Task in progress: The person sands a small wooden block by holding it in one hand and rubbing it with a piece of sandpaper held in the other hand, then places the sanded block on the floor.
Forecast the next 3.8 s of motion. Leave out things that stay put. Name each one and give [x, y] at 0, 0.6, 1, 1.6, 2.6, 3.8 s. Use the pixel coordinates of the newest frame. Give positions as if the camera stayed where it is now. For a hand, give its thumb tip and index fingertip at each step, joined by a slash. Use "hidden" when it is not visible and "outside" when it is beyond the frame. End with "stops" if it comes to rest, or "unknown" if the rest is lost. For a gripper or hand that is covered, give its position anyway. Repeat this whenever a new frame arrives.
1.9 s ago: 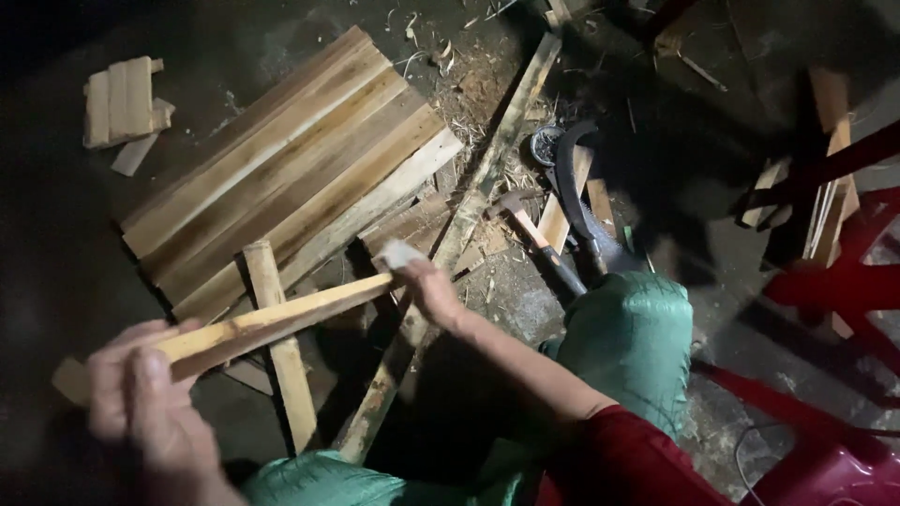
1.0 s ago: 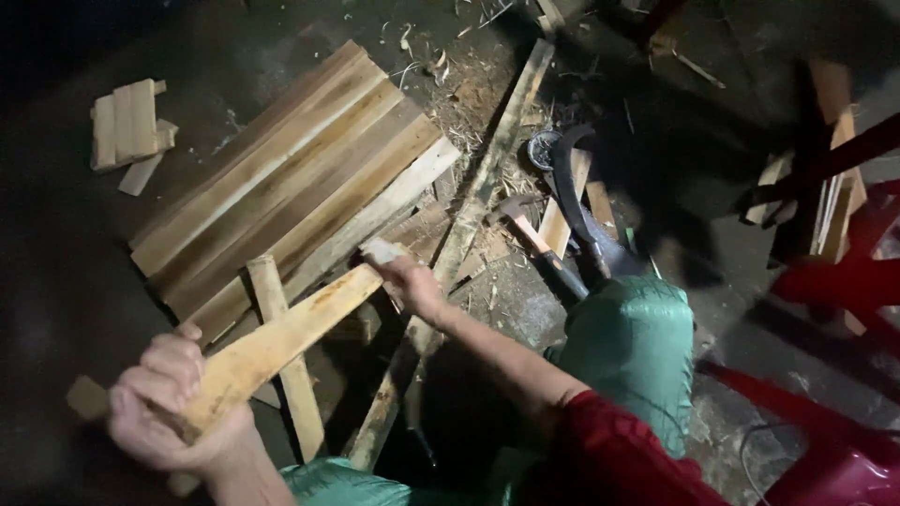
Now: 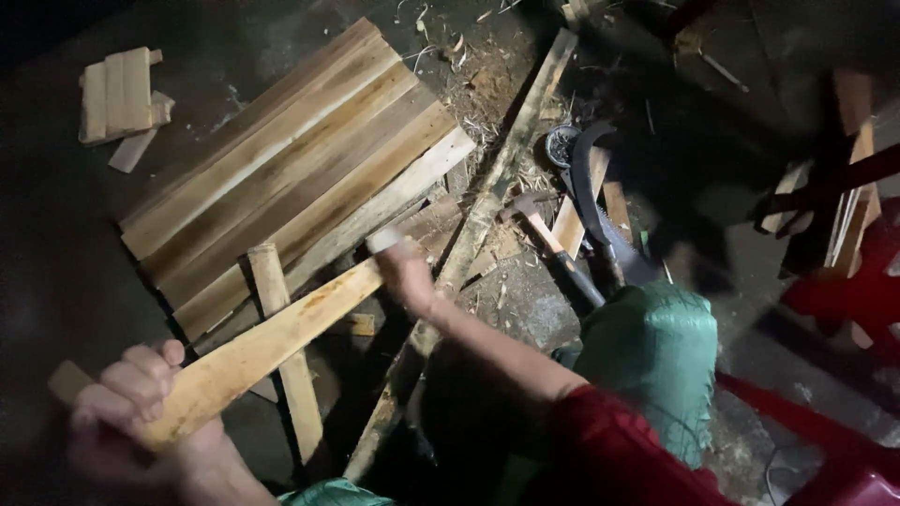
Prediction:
short wooden slat with a reddish-brown face: [274, 340] [309, 337] [308, 338] [301, 323] [292, 327] [302, 320]
piece of sandpaper: [384, 240] [429, 242] [342, 279] [326, 279] [293, 291] [428, 245]
left hand: [114, 413]/[139, 432] [217, 391]/[199, 377] [260, 387]/[237, 369] [243, 375]/[221, 357] [234, 361]/[203, 351] [239, 363]/[216, 353]
right hand: [386, 258]/[375, 256] [434, 259]/[434, 264] [359, 313]/[348, 315] [357, 310]/[334, 288] [325, 316]/[313, 321] [420, 256]/[415, 255]

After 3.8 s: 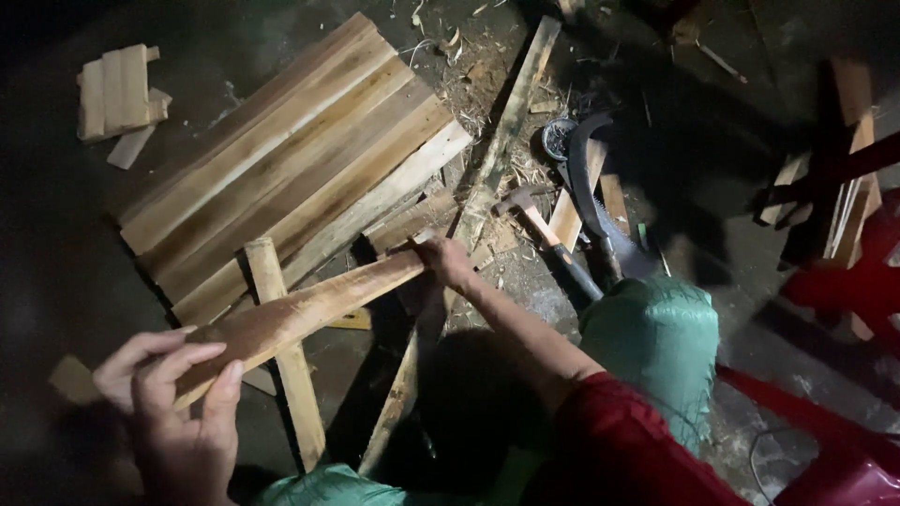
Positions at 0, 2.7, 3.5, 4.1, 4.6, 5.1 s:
short wooden slat with a reddish-brown face: [295, 316] [273, 334] [273, 334] [273, 334] [273, 334] [273, 344]
piece of sandpaper: [423, 239] [502, 233] [598, 218] [637, 211] stops
long stained wooden plank: [464, 236] [464, 236] [473, 223] [456, 229] [439, 225] [464, 194]
curved machete with a long handle: [606, 246] [606, 246] [623, 238] [605, 250] [608, 254] [616, 269]
left hand: [231, 360]/[207, 350] [236, 408]/[215, 389] [459, 326]/[420, 289] [427, 312]/[401, 280] [403, 297]/[380, 269] [294, 353]/[242, 364]
right hand: [415, 250]/[411, 250] [510, 236]/[497, 237] [630, 240]/[626, 237] [594, 264]/[611, 251] [602, 276]/[617, 260] [617, 298]/[624, 283]

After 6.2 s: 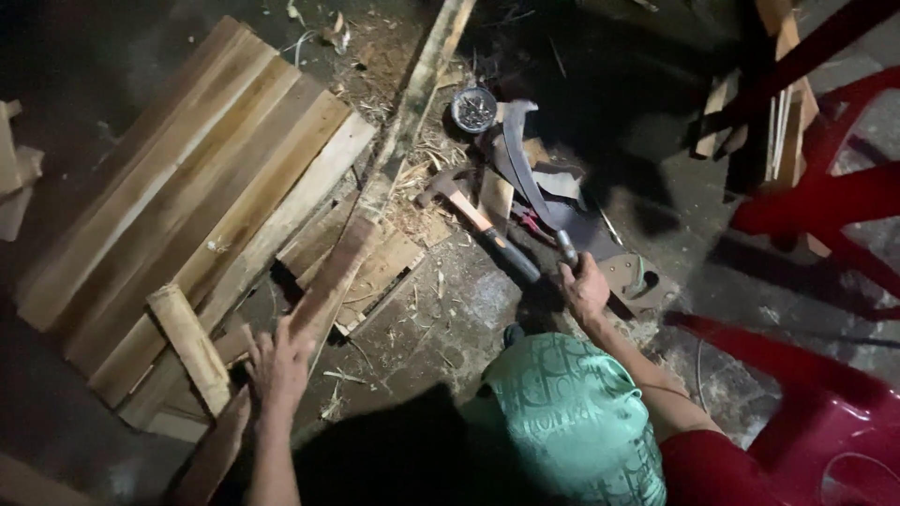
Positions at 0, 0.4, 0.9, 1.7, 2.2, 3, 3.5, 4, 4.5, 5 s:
short wooden slat with a reddish-brown face: [281, 358] [295, 347] [303, 342] [302, 343] [302, 339] [294, 334] stops
curved machete with a long handle: [565, 246] [578, 221] [604, 208] [604, 197] stops
hand saw: [585, 233] [585, 233] [585, 233] [565, 222] [567, 223] [572, 232] [572, 233] [569, 231] [567, 217] [557, 210]
left hand: [307, 339]/[283, 317] [318, 337]/[290, 316] [323, 338]/[292, 319] [329, 336]/[296, 322] [330, 334]/[297, 320] [313, 339]/[286, 311] stops
right hand: [562, 265]/[573, 267] [578, 242]/[589, 236] [616, 234]/[619, 214] [565, 275]/[580, 238] [596, 265]/[601, 244] [608, 280]/[612, 248] [606, 286]/[616, 263] [618, 299]/[616, 273] [602, 297]/[609, 264] [570, 284]/[585, 280]

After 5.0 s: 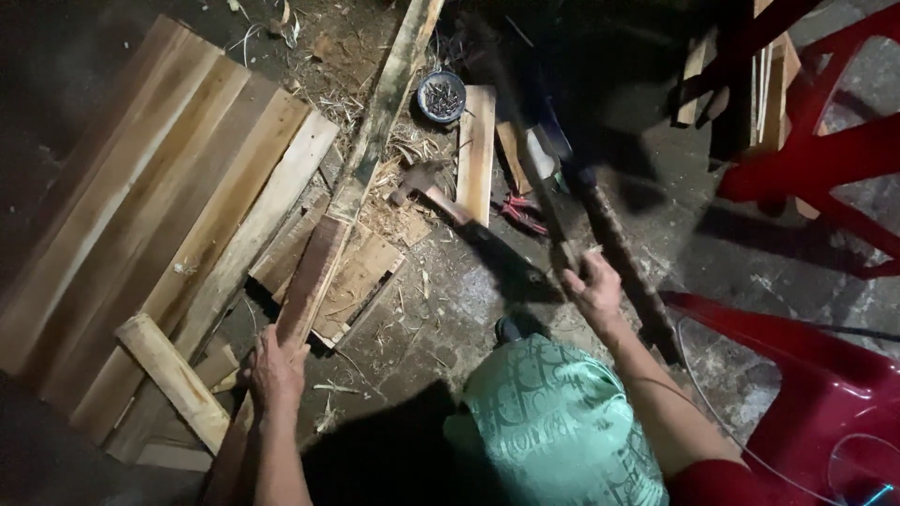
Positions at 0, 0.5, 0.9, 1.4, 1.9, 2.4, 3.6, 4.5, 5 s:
hand saw: [541, 197] [381, 241] [378, 236] [378, 232] [383, 243] [376, 235] [330, 222] [370, 236] [365, 231]
left hand: [306, 349]/[274, 328] [306, 349]/[274, 331] [307, 348]/[274, 330] [337, 304]/[290, 279] [328, 301]/[299, 285] [323, 297]/[295, 279] [332, 298]/[300, 275] stops
right hand: [560, 272]/[575, 267] [456, 271]/[453, 266] [454, 266]/[450, 264] [452, 267]/[446, 258] [450, 273]/[447, 263] [451, 269]/[446, 261] [410, 249]/[402, 235] [443, 274]/[444, 260] [448, 269]/[443, 254]

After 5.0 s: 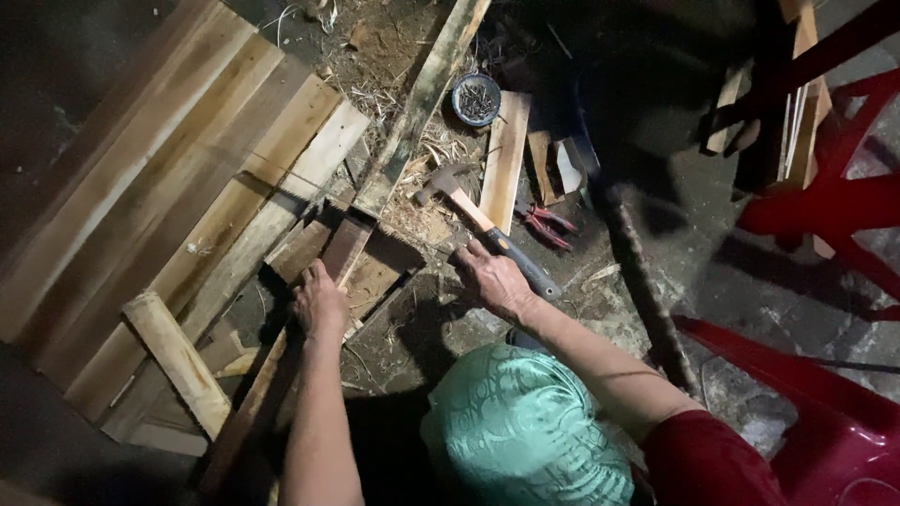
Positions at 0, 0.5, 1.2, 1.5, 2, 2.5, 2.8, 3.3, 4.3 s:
hand saw: [390, 229] [378, 223] [393, 228] [391, 228] [381, 224] [373, 214] [373, 207] [385, 225] [406, 242]
right hand: [470, 275]/[466, 259] [466, 272]/[446, 248] [467, 271]/[468, 263] [467, 270]/[468, 262] [454, 266]/[452, 257] [448, 258]/[443, 247] [448, 255]/[448, 245] [465, 272]/[459, 260] [473, 282]/[472, 267]

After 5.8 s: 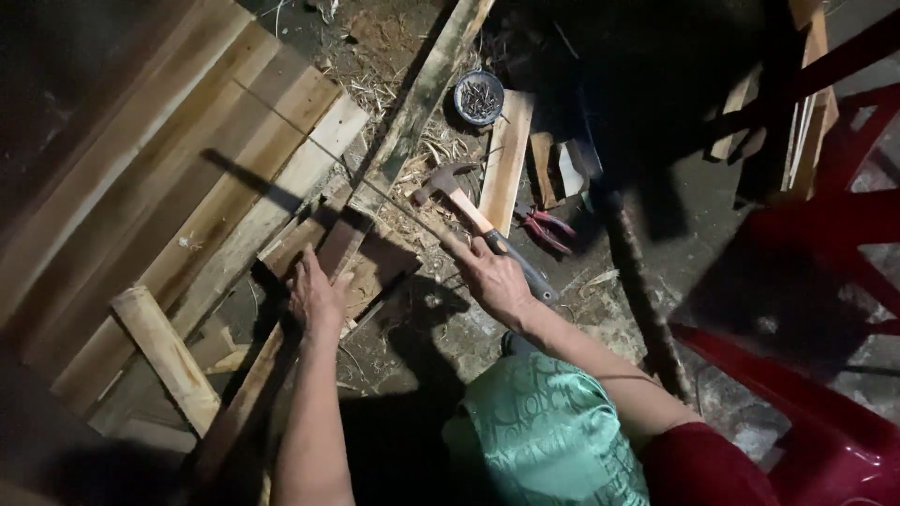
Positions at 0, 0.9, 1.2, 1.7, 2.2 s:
hand saw: [390, 200] [386, 225] [362, 212] [363, 202] [380, 187]
right hand: [466, 268]/[450, 241] [456, 288]/[437, 252] [435, 272]/[411, 238] [441, 260]/[411, 225] [472, 267]/[449, 240]

